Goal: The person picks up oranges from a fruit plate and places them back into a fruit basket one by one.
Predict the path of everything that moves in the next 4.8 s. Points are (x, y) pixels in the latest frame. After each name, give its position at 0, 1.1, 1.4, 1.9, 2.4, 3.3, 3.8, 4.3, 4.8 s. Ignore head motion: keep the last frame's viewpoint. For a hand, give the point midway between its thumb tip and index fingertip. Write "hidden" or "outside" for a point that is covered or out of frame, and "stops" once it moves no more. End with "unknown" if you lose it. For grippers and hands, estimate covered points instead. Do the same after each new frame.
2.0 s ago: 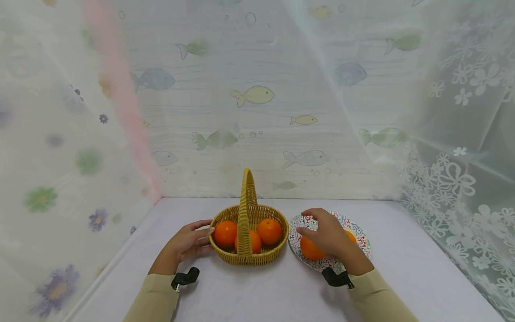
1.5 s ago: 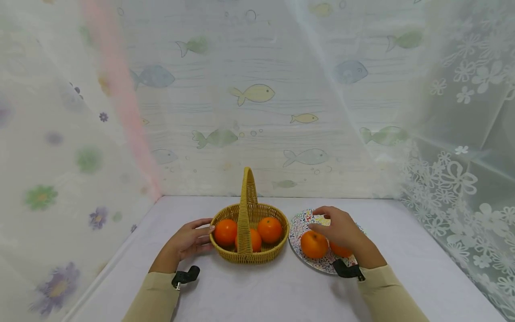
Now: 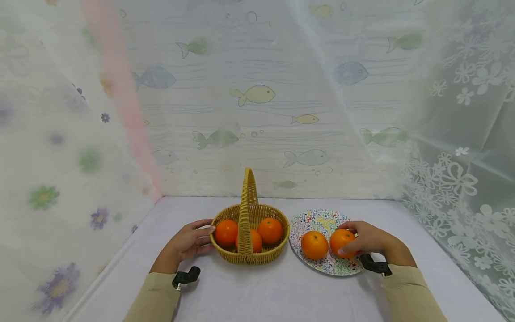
orange: (343, 242) (341, 235) (341, 232) (340, 228) (332, 223) (319, 202) (315, 205) (303, 208) (294, 209)
right hand: (336, 242) (334, 233) (335, 229) (333, 227) (326, 223) (312, 203) (307, 203) (298, 207) (289, 207)

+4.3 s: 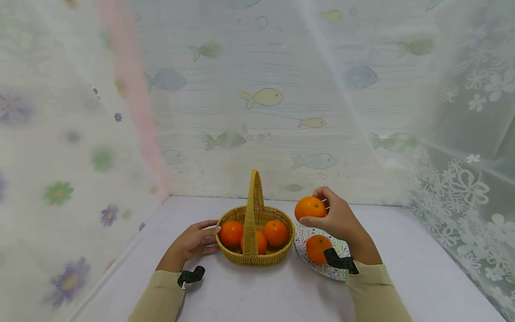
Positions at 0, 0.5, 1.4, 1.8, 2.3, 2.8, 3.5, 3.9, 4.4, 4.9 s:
orange: (310, 210) (301, 211) (291, 215) (288, 218) (285, 220) (283, 218) (283, 214) (283, 215) (277, 229) (276, 231)
orange: (275, 233) (275, 233) (275, 233) (275, 233) (275, 233) (273, 233) (273, 231) (273, 231) (257, 221) (258, 222)
right hand: (303, 210) (295, 210) (285, 213) (283, 214) (282, 216) (279, 216) (281, 211) (281, 212) (274, 225) (272, 227)

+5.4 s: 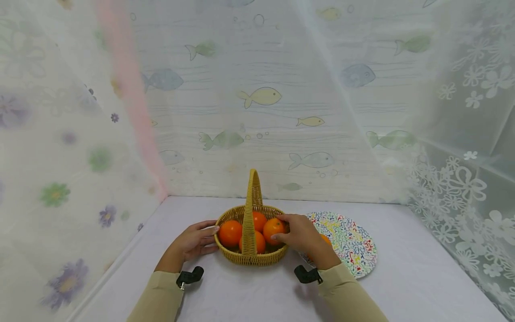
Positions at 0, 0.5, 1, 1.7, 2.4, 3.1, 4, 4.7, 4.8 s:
right hand: (272, 228) (272, 230) (272, 230) (273, 229) (278, 227) (296, 223) (308, 240) stops

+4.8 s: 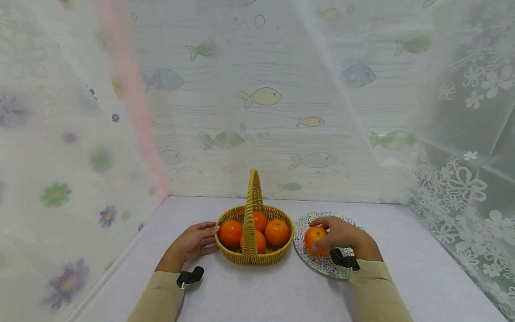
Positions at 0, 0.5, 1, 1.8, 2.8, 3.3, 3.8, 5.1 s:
orange: (277, 233) (277, 233) (277, 233) (277, 233) (277, 233) (277, 233) (272, 232) (267, 228)
orange: (317, 241) (313, 229) (310, 225) (304, 221) (297, 219) (292, 220) (288, 222) (280, 229)
right hand: (309, 238) (307, 227) (304, 221) (298, 217) (292, 215) (286, 215) (283, 217) (273, 229)

